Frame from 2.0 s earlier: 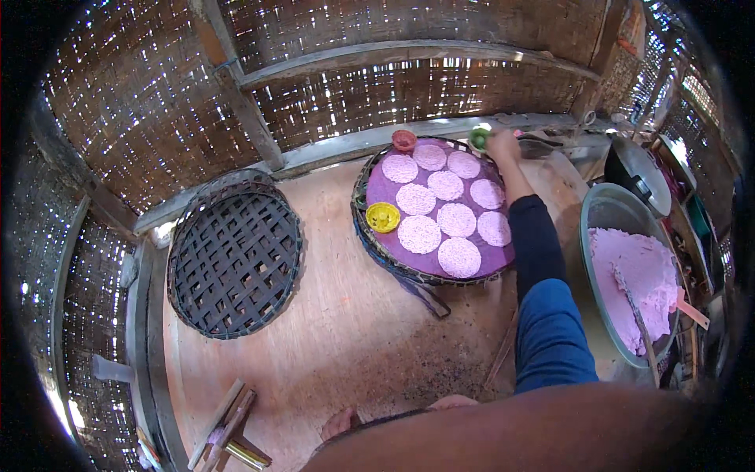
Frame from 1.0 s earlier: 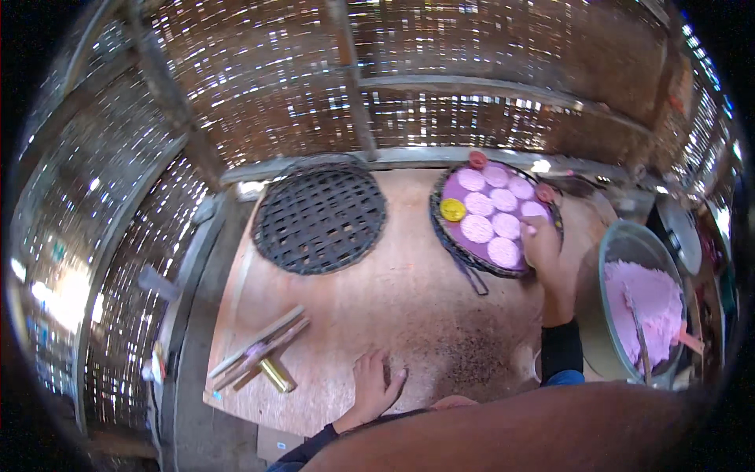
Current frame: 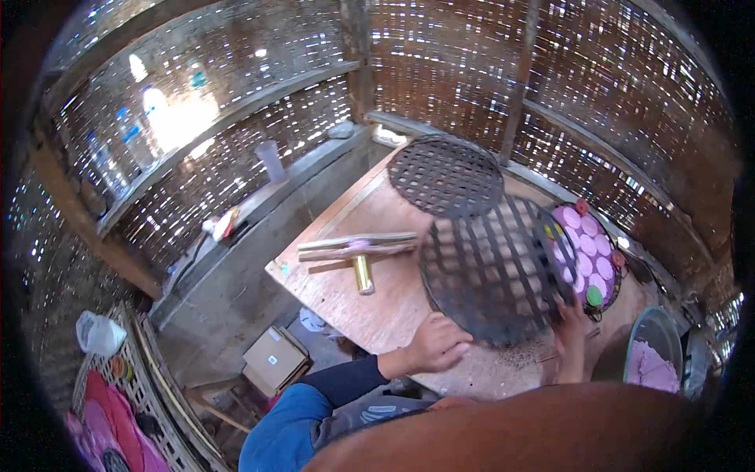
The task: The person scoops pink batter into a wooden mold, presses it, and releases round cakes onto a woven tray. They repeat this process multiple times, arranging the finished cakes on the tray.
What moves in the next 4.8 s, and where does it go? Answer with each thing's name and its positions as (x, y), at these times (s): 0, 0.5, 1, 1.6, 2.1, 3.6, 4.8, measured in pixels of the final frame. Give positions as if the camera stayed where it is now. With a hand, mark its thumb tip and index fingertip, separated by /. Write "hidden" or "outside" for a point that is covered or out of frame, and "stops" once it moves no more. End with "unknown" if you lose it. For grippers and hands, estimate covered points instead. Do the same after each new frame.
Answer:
black woven tray: (495, 271) (467, 328) stops
round red mesh mat: hidden (97, 404) (97, 404) (78, 380) (167, 351) (472, 331) (472, 331)
white ring mold: (559, 385) (559, 385) (559, 385) (559, 385) (559, 385) (563, 386) (442, 333)
wooden press with brass barrel: (359, 254) (359, 254) (359, 254) (359, 254) (359, 254) (342, 246) (434, 305)
wooden plunger with white piston: (357, 242) (357, 242) (357, 242) (357, 242) (357, 242) (343, 232) (457, 293)
left hand: (465, 349)/(468, 340) (278, 355)/(276, 326) (118, 423)/(107, 421) (85, 393)/(83, 394) (253, 384)/(255, 374) (341, 256)/(330, 251) (460, 325)/(465, 298)
right hand: (561, 307)/(568, 288) (536, 349)/(544, 336) (470, 321)/(480, 303) (453, 348)/(454, 334) (295, 383)/(296, 329) (552, 404)/(556, 401) (493, 334)/(500, 321)

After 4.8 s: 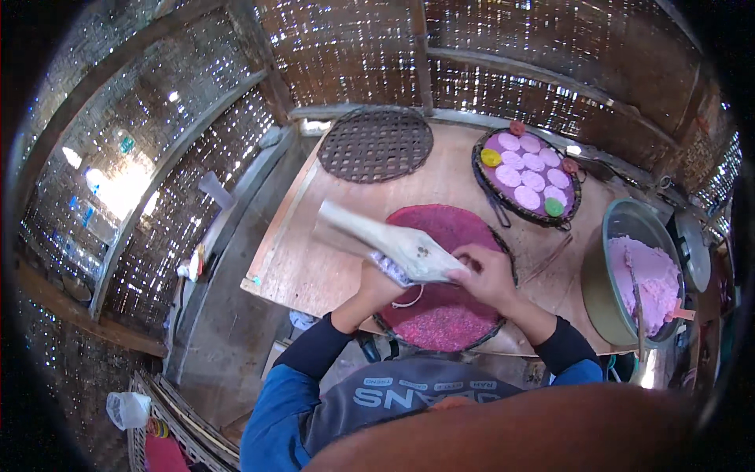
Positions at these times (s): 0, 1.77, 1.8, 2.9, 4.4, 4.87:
wooden press with brass barrel: (387, 264) (428, 256) (424, 254) (462, 258) (565, 223) (521, 193)
wooden plunger with white piston: (403, 247) (496, 187) (492, 186) (503, 198) (562, 174) (536, 167)
long wooden spatula: (638, 313) (635, 290) (635, 288) (646, 252) (620, 248) (610, 265)
left hand: (421, 275)/(417, 249) (473, 228)/(469, 221) (469, 226)/(465, 218) (498, 232)/(502, 221) (570, 225)/(579, 207) (537, 197)/(534, 183)
right hand: (450, 273)/(456, 260) (634, 312)/(644, 301) (634, 311)/(645, 299) (622, 251)/(621, 250) (643, 264)/(639, 255) (623, 287)/(627, 268)

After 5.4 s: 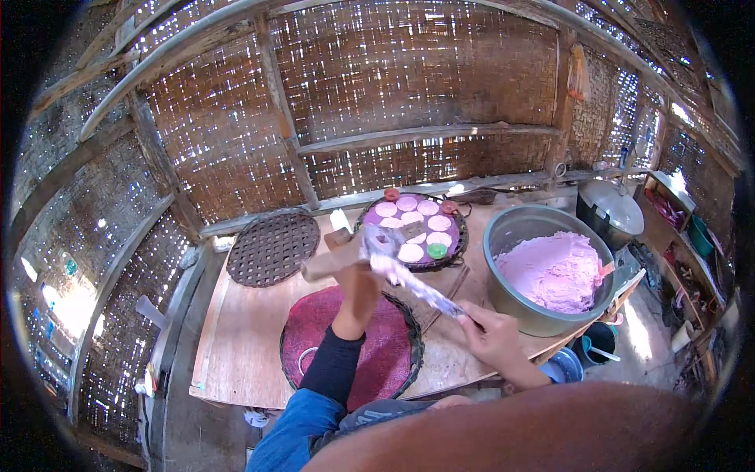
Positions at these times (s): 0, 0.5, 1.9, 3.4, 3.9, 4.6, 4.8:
wooden press with brass barrel: (375, 244) (271, 282) (295, 336) (318, 352) (294, 352) (307, 350) (297, 340)
wooden plunger with white piston: (341, 234) (370, 311) (313, 311) (327, 334) (304, 339) (316, 335) (309, 324)
long wooden spatula: (434, 299) (553, 275) stops
left hand: (353, 237)/(358, 227) (291, 300)/(295, 270) (248, 326)/(265, 286) (259, 312)/(268, 311) (238, 314)/(248, 307) (248, 312)/(262, 302) (220, 303)/(256, 282)
right hand: (468, 317)/(464, 303) (416, 288)/(378, 310) (347, 329)/(346, 353) (351, 328)/(374, 356) (324, 338)/(356, 362) (340, 336)/(370, 353) (340, 327)/(358, 349)

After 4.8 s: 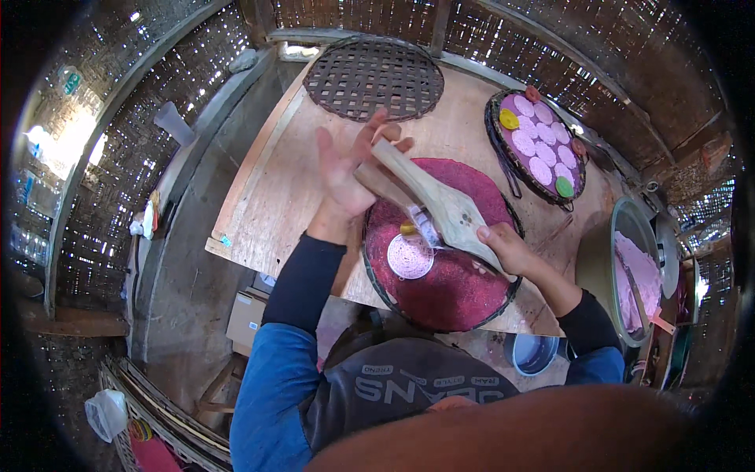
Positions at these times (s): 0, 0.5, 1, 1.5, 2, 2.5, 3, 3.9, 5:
white ring mold: (410, 255) (410, 255) (410, 255) (410, 255) (410, 255) (410, 255) (410, 255) (411, 254) (399, 212)
wooden press with brass barrel: (422, 225) (342, 218) (327, 218) (329, 213) (325, 213) (323, 213) (317, 216) (320, 210) (410, 189)
wooden plunger with white piston: (449, 211) (356, 183) (325, 182) (329, 178) (324, 179) (323, 180) (316, 183) (318, 179) (435, 173)
left hand: (324, 132)/(392, 120) (375, 226)/(367, 204) (347, 221)/(339, 203) (354, 218)/(348, 203) (350, 216)/(344, 201) (349, 216)/(342, 201) (343, 218)/(335, 205) (345, 218)/(336, 203) (313, 99)/(355, 88)
right hand: (477, 229)/(474, 257) (437, 260)/(439, 233) (431, 271)/(436, 245) (433, 280)/(434, 260) (443, 271)/(437, 258) (435, 256)/(430, 251) (424, 248)/(409, 235) (414, 282)/(423, 223) (468, 192)/(457, 228)

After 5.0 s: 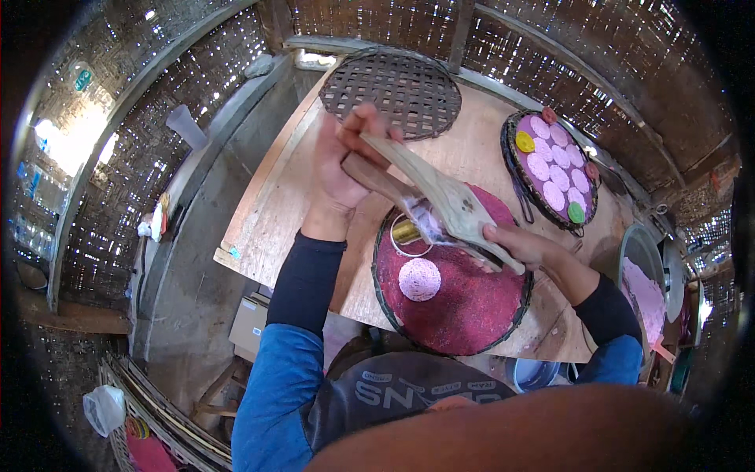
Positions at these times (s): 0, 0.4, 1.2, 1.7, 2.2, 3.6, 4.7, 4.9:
wooden press with brass barrel: (425, 218) (410, 225) (425, 219) (409, 226) (434, 204) (482, 289) (491, 287) (493, 290)
wooden plunger with white piston: (451, 203) (430, 212) (441, 204) (427, 212) (460, 193) (615, 319) (579, 251) (575, 252)
left hand: (330, 121)/(373, 112) (344, 147)/(350, 165) (356, 149)/(360, 168) (340, 158)/(343, 175) (448, 207)/(452, 169) (500, 309)/(506, 280) (510, 303)/(517, 264) (511, 308)/(518, 268)
right hand: (482, 221)/(469, 255) (450, 215)/(455, 252) (459, 214)/(485, 240) (446, 219)/(475, 247) (485, 215)/(489, 244) (657, 295)/(668, 291) (623, 260)/(618, 268) (621, 258)/(616, 267)

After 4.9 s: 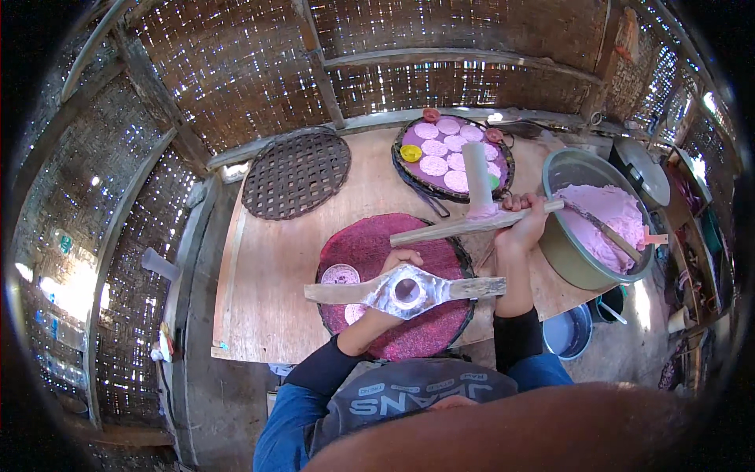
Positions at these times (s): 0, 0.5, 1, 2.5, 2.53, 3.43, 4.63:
wooden press with brass barrel: (406, 290) (342, 257) (314, 258) (319, 257) (320, 257) (322, 259) (311, 246)
wooden plunger with white piston: (483, 217) (415, 234) (389, 250) (394, 259) (395, 259) (399, 270) (362, 207)
left hand: (435, 297)/(418, 262) (368, 255)/(363, 230) (327, 266)/(330, 235) (332, 265)/(331, 261) (332, 265)/(331, 260) (337, 262)/(337, 259) (326, 241)/(323, 237)
right hand: (534, 193)/(532, 204) (462, 224)/(452, 223) (451, 242)/(445, 222) (474, 230)/(478, 231) (478, 232)/(481, 232) (467, 259)/(446, 242) (607, 226)/(611, 224)

